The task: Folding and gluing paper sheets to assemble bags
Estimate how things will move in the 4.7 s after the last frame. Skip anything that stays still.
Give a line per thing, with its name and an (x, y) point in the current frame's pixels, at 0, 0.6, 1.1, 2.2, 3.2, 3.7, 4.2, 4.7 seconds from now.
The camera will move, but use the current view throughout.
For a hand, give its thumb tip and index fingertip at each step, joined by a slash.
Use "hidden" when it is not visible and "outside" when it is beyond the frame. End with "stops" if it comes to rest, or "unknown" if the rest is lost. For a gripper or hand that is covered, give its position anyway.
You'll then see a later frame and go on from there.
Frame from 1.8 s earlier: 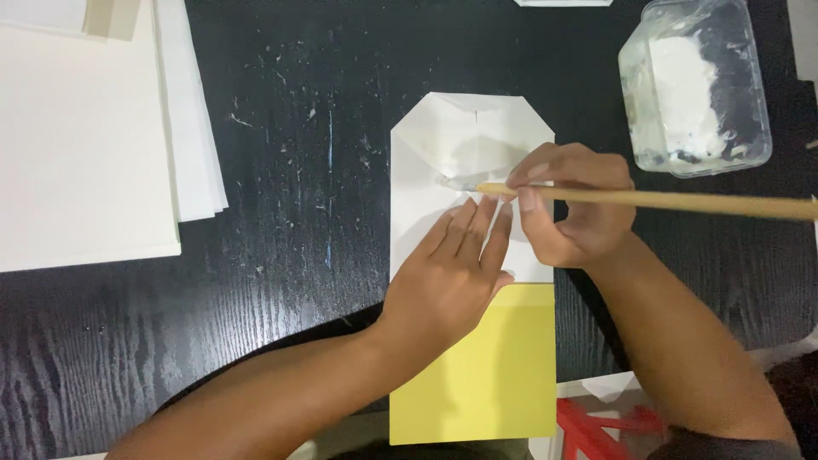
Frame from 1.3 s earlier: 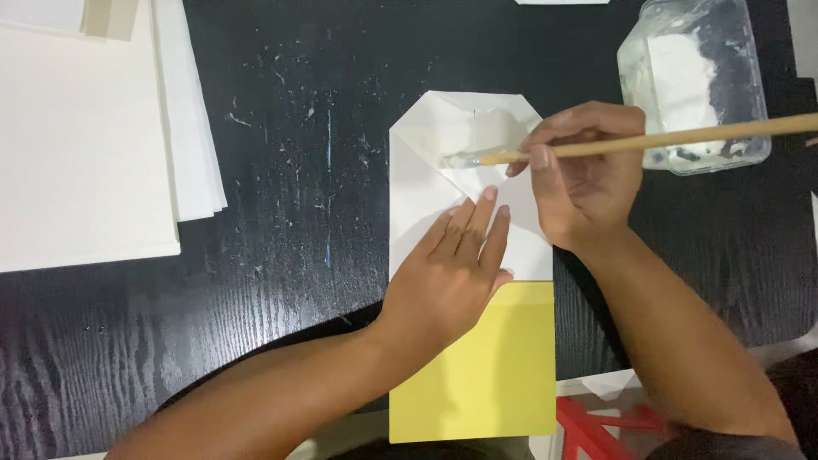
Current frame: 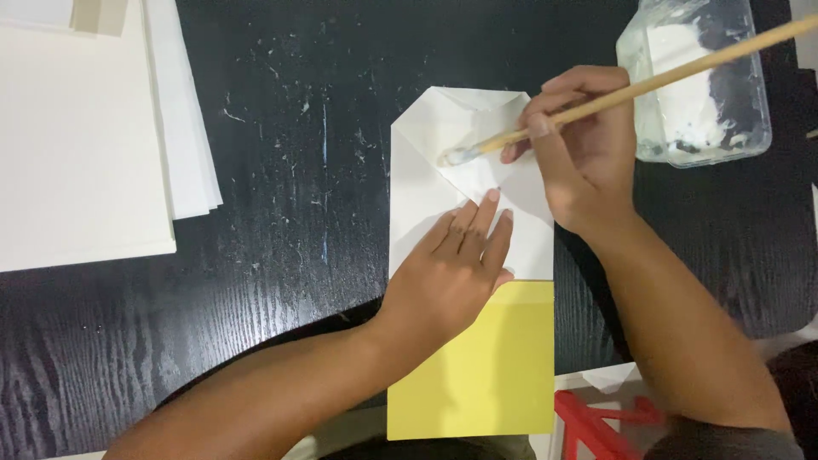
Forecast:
long wooden glue brush: (633, 91) (653, 89) (640, 93) (674, 84) outside outside (661, 85) (673, 89)
left hand: (513, 272)/(506, 216) (516, 274)/(506, 217) (455, 191)/(479, 164) (457, 189)/(475, 174) (456, 199)/(480, 173) (453, 196)/(479, 174) stops
right hand: (537, 116)/(561, 95) (564, 107)/(592, 93) (572, 104)/(598, 86) (581, 114)/(602, 91) outside outside (575, 114)/(594, 93) (585, 113)/(609, 92)

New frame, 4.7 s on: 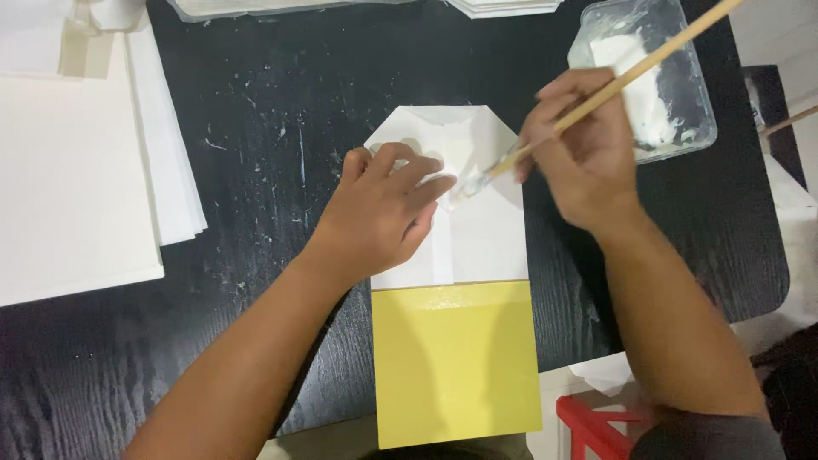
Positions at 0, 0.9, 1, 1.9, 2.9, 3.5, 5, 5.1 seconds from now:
long wooden glue brush: (605, 93) (591, 98) (592, 92) outside (739, 26) (662, 76) stops
left hand: (429, 201)/(445, 183) (427, 204)/(441, 181) (426, 202)/(440, 181) (431, 205)/(447, 178) (433, 207)/(449, 176) (426, 201)/(439, 164) (414, 194)/(414, 169) (409, 195)/(409, 174)
right hand: (532, 119)/(551, 100) (521, 129)/(539, 105) (524, 124)/(537, 100) outside (725, 65)/outside (643, 82)/(668, 20) (465, 182)/(439, 141) (467, 179)/(439, 138)

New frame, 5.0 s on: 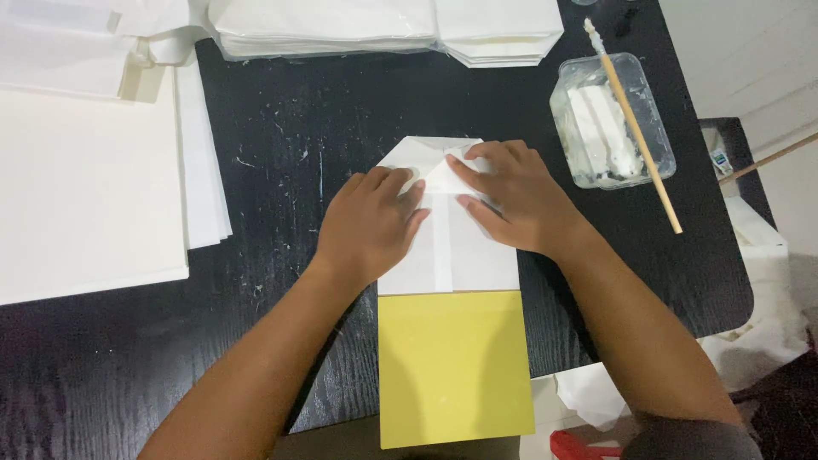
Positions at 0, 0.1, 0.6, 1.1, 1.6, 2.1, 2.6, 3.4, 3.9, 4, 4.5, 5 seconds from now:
long wooden glue brush: (630, 123) (630, 123) (630, 123) (630, 123) (630, 123) (630, 123) (630, 123) (630, 123) (758, 113) (787, 103) (787, 117) (786, 96)
left hand: (421, 212)/(421, 190) (417, 212)/(417, 195) (446, 217)/(436, 171) (421, 212)/(413, 192) (418, 215)/(410, 200) (436, 219)/(430, 181) (451, 217)/(444, 166) (439, 214)/(435, 169) (460, 220)/(448, 169) (460, 219)/(448, 167) (430, 201)/(417, 178) (432, 205)/(424, 151)
right hand: (466, 202)/(444, 167) (467, 200)/(445, 164) (467, 193)/(443, 161) (468, 195)/(442, 169) (461, 209)/(443, 179) (456, 208)/(439, 169) (489, 183)/(473, 164) (645, 147)/(626, 127) (740, 95)/(722, 107) (790, 105)/(770, 90) (752, 97)/(778, 67) (731, 85)/(759, 79)

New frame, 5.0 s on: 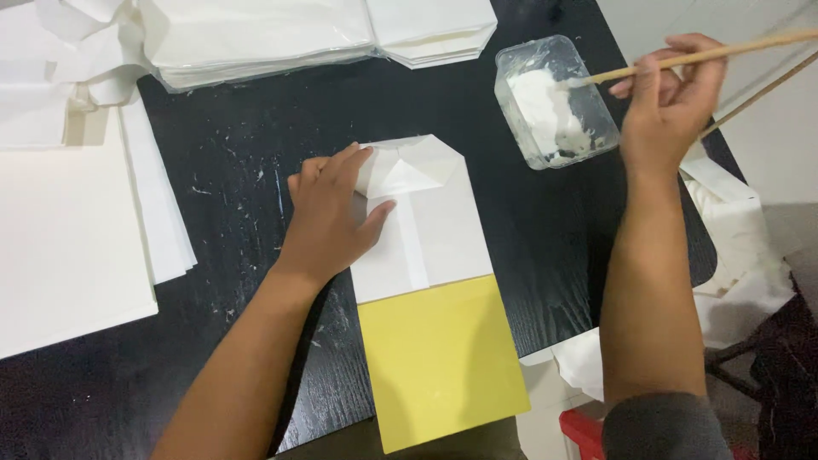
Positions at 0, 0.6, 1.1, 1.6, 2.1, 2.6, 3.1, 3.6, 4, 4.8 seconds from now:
long wooden glue brush: (697, 57) (690, 55) (706, 62) (698, 65) (511, 58) (467, 90) (463, 93) (480, 91) (484, 89) (481, 100)
white and yellow paper bag: (424, 282) (439, 320) (439, 320) (436, 314) (431, 309) (427, 299) stops
left hand: (388, 207)/(372, 155) (398, 246)/(374, 194) (423, 250)/(414, 203) (442, 247)/(419, 182) (442, 253)/(417, 183) (440, 244)/(416, 178) stops
right hand: (649, 53)/(672, 45) (643, 51)/(662, 58) (701, 47)/(704, 57) (703, 50)/(704, 58) (466, 71)/(500, 54) (417, 116)/(446, 96) (409, 129)/(434, 106) (428, 115)/(455, 93) (430, 112)/(456, 90) (425, 121)/(447, 94)

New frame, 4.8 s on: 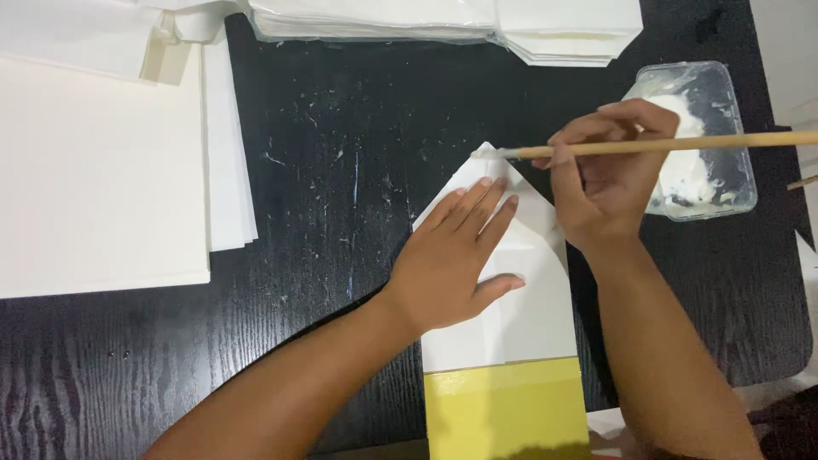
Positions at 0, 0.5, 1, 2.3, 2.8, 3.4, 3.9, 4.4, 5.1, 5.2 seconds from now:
long wooden glue brush: (658, 144) (650, 149) (649, 153) (669, 145) (674, 128) (679, 121) (679, 115) (667, 137) (666, 165) (672, 165)
right hand: (556, 143)/(601, 120) (544, 149)/(584, 125) (535, 151)/(573, 128) (558, 146)/(600, 121) (571, 138)/(611, 118) (579, 132)/(620, 112) (575, 132)/(607, 111) (555, 141)/(588, 114) (563, 159)/(586, 129) (562, 162)/(584, 132)

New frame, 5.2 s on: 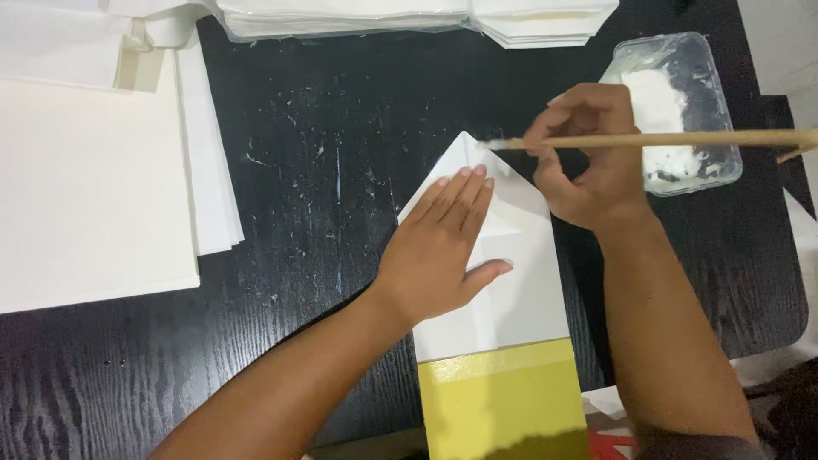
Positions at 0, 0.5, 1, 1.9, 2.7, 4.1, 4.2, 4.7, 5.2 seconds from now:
long wooden glue brush: (649, 139) (664, 126) (668, 122) (661, 115) (679, 106) outside outside (684, 109) (677, 118)
white and yellow paper bag: (491, 323) (491, 321) (491, 323) (492, 323) (491, 324) (502, 339) (503, 339) (498, 334) (490, 327)
left hand: (510, 265)/(490, 183) (511, 266)/(490, 185) (511, 264)/(491, 184) (511, 265)/(490, 183) (511, 265)/(491, 184) (510, 267)/(515, 201) (509, 263)/(515, 210) (493, 253)/(494, 211) (460, 226)/(426, 163)
right hand: (541, 143)/(560, 111) (559, 148)/(577, 117) (561, 140)/(588, 110) (557, 130)/(591, 105) (575, 140)/(603, 108) outside outside (681, 113)/(692, 63) (655, 114)/(695, 53)

